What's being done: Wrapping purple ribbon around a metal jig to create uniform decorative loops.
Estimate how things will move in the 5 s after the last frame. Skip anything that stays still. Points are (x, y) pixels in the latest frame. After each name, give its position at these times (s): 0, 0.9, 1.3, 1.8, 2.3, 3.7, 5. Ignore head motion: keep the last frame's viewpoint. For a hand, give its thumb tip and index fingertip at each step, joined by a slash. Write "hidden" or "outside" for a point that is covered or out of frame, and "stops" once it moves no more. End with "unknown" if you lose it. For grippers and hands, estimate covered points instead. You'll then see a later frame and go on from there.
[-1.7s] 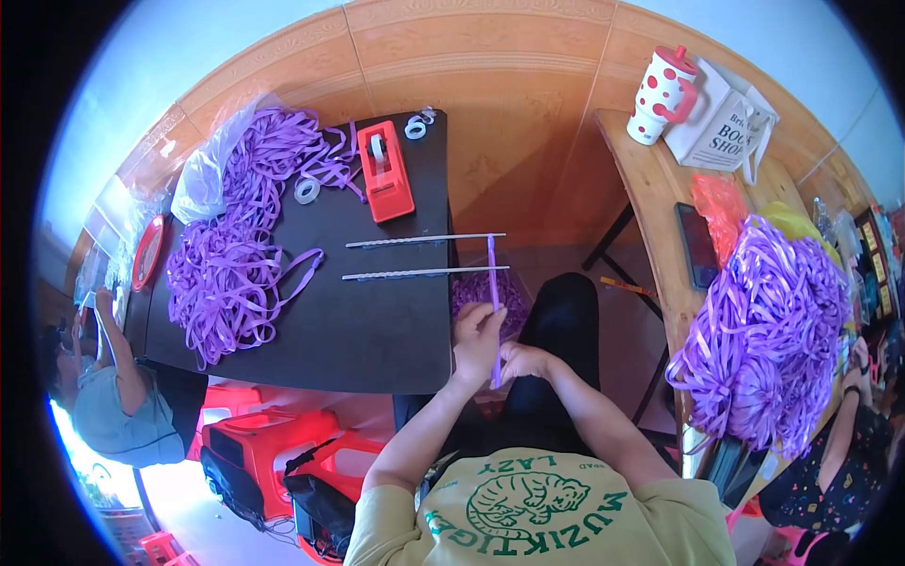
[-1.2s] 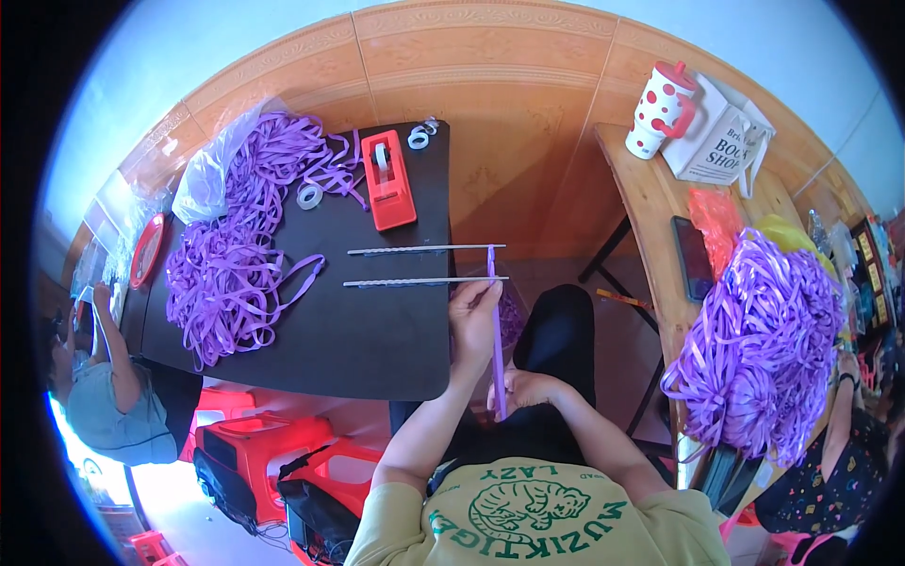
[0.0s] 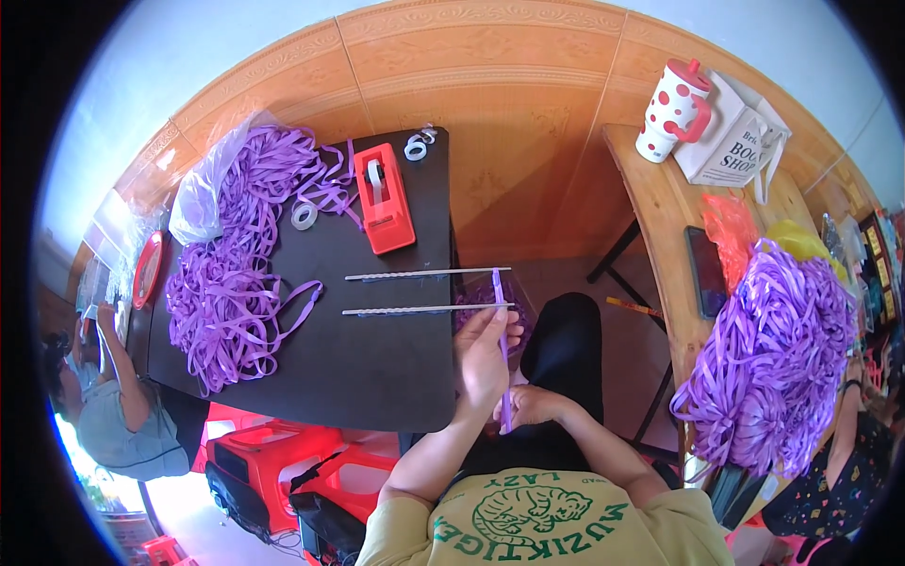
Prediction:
purple ribbon loop: (503, 347) (503, 315) (504, 328) (516, 340) (487, 256) (479, 296) (485, 269)
left hand: (501, 313)/(505, 307) (505, 328)/(508, 329) (504, 347)/(510, 347) (544, 419)/(554, 384) (514, 332)/(515, 319) (486, 278)/(491, 272) (493, 273)/(475, 248)
right hand: (504, 433)/(499, 418) (556, 331)/(558, 318) (509, 333)/(503, 312) (509, 293)/(503, 289) (493, 237)/(484, 246) (481, 343)/(483, 331) (474, 241)/(465, 225)

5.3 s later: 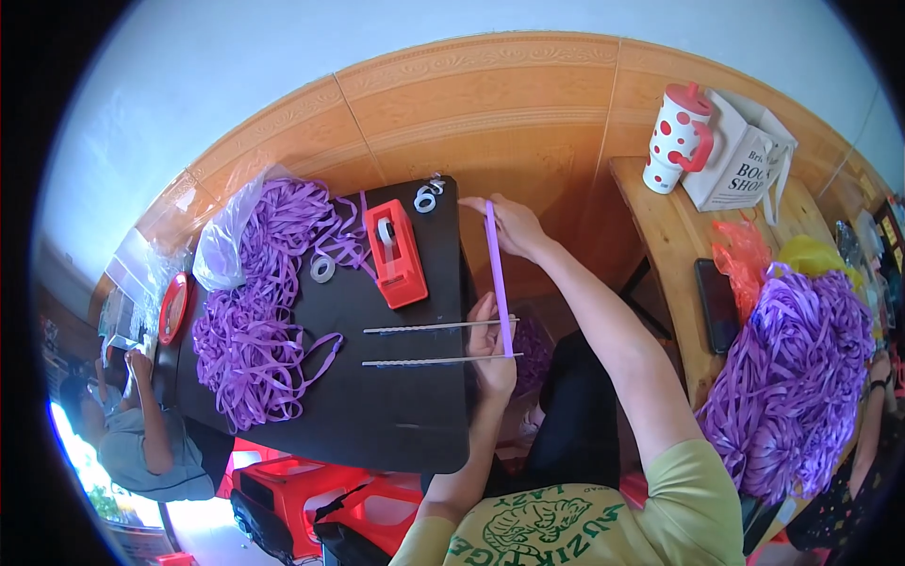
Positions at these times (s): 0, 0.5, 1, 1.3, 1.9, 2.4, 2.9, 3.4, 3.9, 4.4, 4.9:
purple ribbon loop: (498, 280) (504, 289) (506, 291) (519, 317) (512, 329) (518, 365) (516, 351) (518, 359) (518, 366) (518, 372) (516, 374)
left hand: (511, 320)/(494, 294) (511, 319)/(494, 294) (511, 318)/(494, 292) (514, 318)/(501, 295) (511, 336)/(516, 325) (521, 377)/(530, 369) (524, 377)/(529, 371) (529, 400)/(534, 398) (531, 426)/(529, 432) (532, 438)/(522, 444) (518, 442)/(524, 442)
right hand: (491, 221)/(470, 204) (500, 243)/(477, 230) (504, 235)/(499, 237) (505, 301)/(502, 297) (515, 407)/(508, 396) (518, 450)/(513, 440) (561, 409)/(557, 396) (511, 375)/(515, 381) (509, 374)/(510, 381) (531, 405)/(519, 397) (516, 420)/(510, 406)

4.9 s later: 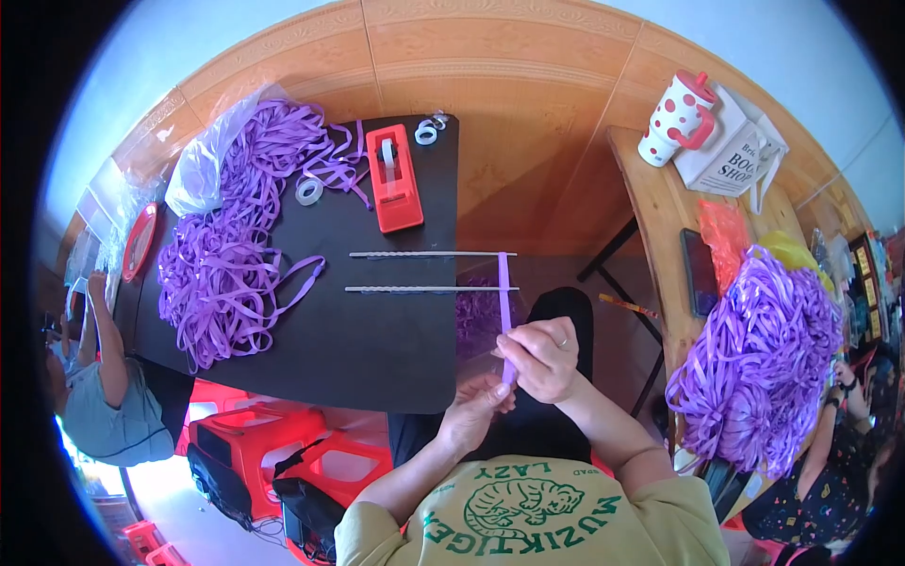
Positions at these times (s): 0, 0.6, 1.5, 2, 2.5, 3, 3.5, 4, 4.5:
purple ribbon loop: (506, 311) (506, 253) (501, 275) (500, 274) (503, 279) (503, 277) (508, 282) hidden hidden
piece of clear tape: hidden hidden hidden hidden hidden hidden hidden (392, 169) (409, 206)
left hand: (503, 386)/(508, 386) (503, 303)/(506, 294) (498, 295)/(503, 284) (497, 297)/(505, 286) (479, 292)/(505, 293) (472, 285)/(513, 288) (479, 277)/(519, 288) (484, 284)/(513, 276) (492, 292)/(513, 280)
right hand: (506, 358)/(503, 340) (497, 226)/(500, 233) (506, 313)/(502, 302) (502, 309)/(499, 314) (505, 304)/(500, 311) (557, 246)/(551, 246) (400, 182)/(407, 195) (399, 182)/(402, 188) (408, 214)/(417, 222)

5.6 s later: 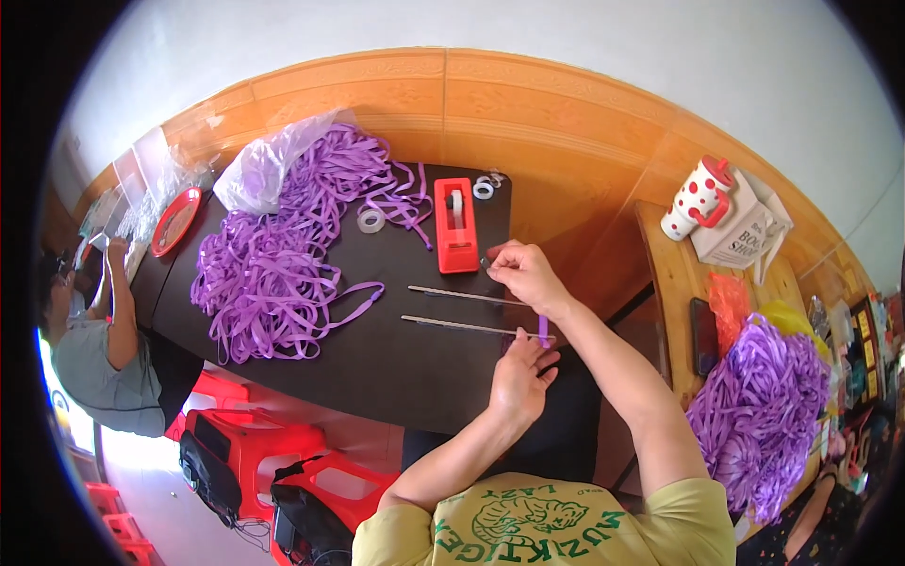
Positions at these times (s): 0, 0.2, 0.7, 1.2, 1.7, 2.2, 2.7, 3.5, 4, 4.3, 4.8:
piece of clear tape: (486, 263) (534, 278) (536, 310) hidden hidden hidden hidden hidden hidden hidden hidden
left hand: (520, 329)/(547, 335) (514, 325)/(546, 333) (514, 325)/(536, 340) (522, 315)/(533, 337) (525, 320)/(528, 323) (526, 319)/(532, 324) (523, 320)/(528, 325) (533, 332)/(535, 334) (537, 333)/(538, 337) (541, 332)/(542, 333) (544, 332)/(543, 338)
right hand: (494, 269)/(497, 273) (541, 287)/(541, 290) (544, 322)/(545, 324) (542, 321)/(541, 325) (543, 321)/(548, 326) (537, 307)/(550, 323) (559, 312)/(555, 316) (533, 324)/(533, 304) (534, 317)/(522, 297) (556, 297)/(548, 288) (540, 325)/(541, 322)

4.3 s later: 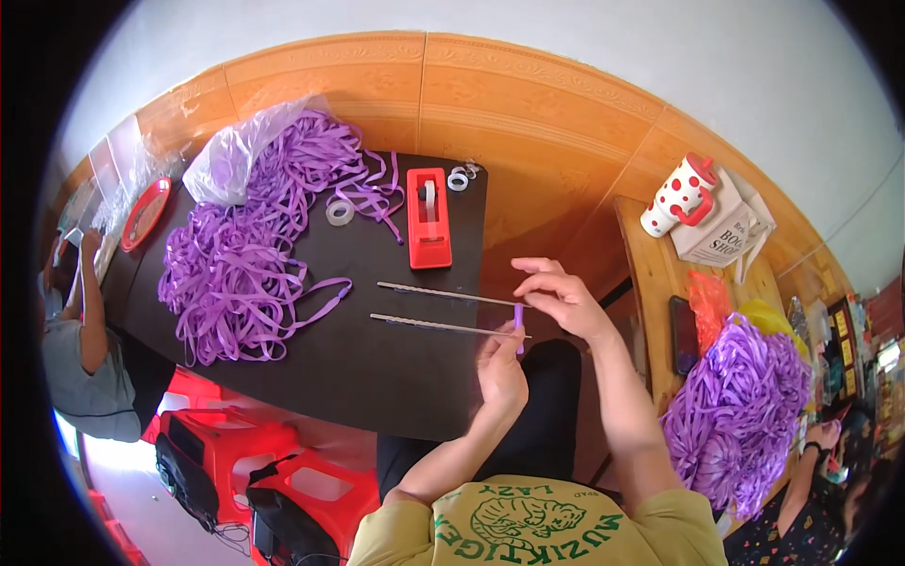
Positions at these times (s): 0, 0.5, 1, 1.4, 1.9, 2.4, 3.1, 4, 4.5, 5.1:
purple ribbon loop: (322, 297) (322, 297) (322, 297) (322, 297) (322, 297) (322, 297) (322, 297) (322, 297) (322, 297) (342, 282)
left hand: (518, 331)/(519, 332) (521, 331)/(520, 337) (520, 331)/(519, 330) (517, 329)/(517, 334) (514, 332)/(514, 333) (512, 332)/(510, 331) (513, 359)/(519, 358) (465, 483)/(479, 476) outside/(619, 538) (362, 308)/(357, 298)
right hand: (534, 296)/(526, 286) (517, 324)/(518, 321) (512, 323)/(516, 321) (518, 316)/(521, 317) (528, 310)/(529, 309) (501, 316)/(500, 281) (515, 313)/(514, 298) (512, 321)/(518, 315) (491, 393)/(491, 388) (491, 392)/(493, 386)

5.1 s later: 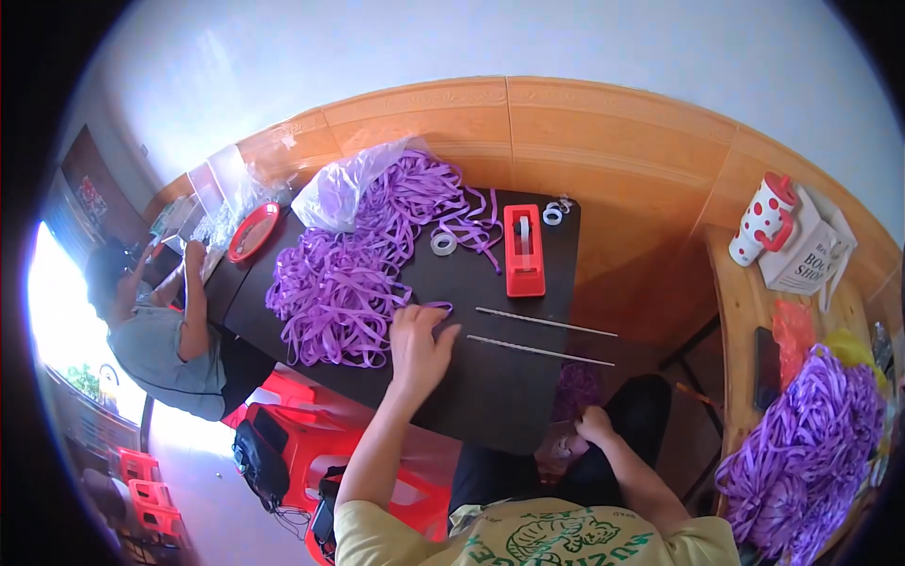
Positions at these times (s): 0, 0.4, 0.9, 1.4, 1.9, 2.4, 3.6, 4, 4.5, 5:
purple ribbon loop: (438, 307) (457, 297) (641, 431) (613, 409) (597, 367) (583, 362) (568, 367) (566, 377) (572, 386) (570, 399)
left hand: (454, 330)/(450, 321) (453, 305)/(452, 305) (633, 448)/(637, 445) (610, 418)/(619, 417) (602, 388)/(609, 383) (595, 372)/(599, 365) (570, 410)/(567, 408) (574, 405)/(569, 405) (596, 369)/(596, 361) (591, 368)/(595, 361)
right hand: (575, 421)/(578, 416) (591, 406)/(590, 401) (629, 436)/(657, 395) (639, 399)/(639, 386) (626, 342)/(621, 328) (592, 351)/(593, 346) (562, 416)/(559, 415) (558, 430)/(560, 430) (547, 449)/(552, 446) (545, 466)/(552, 461)

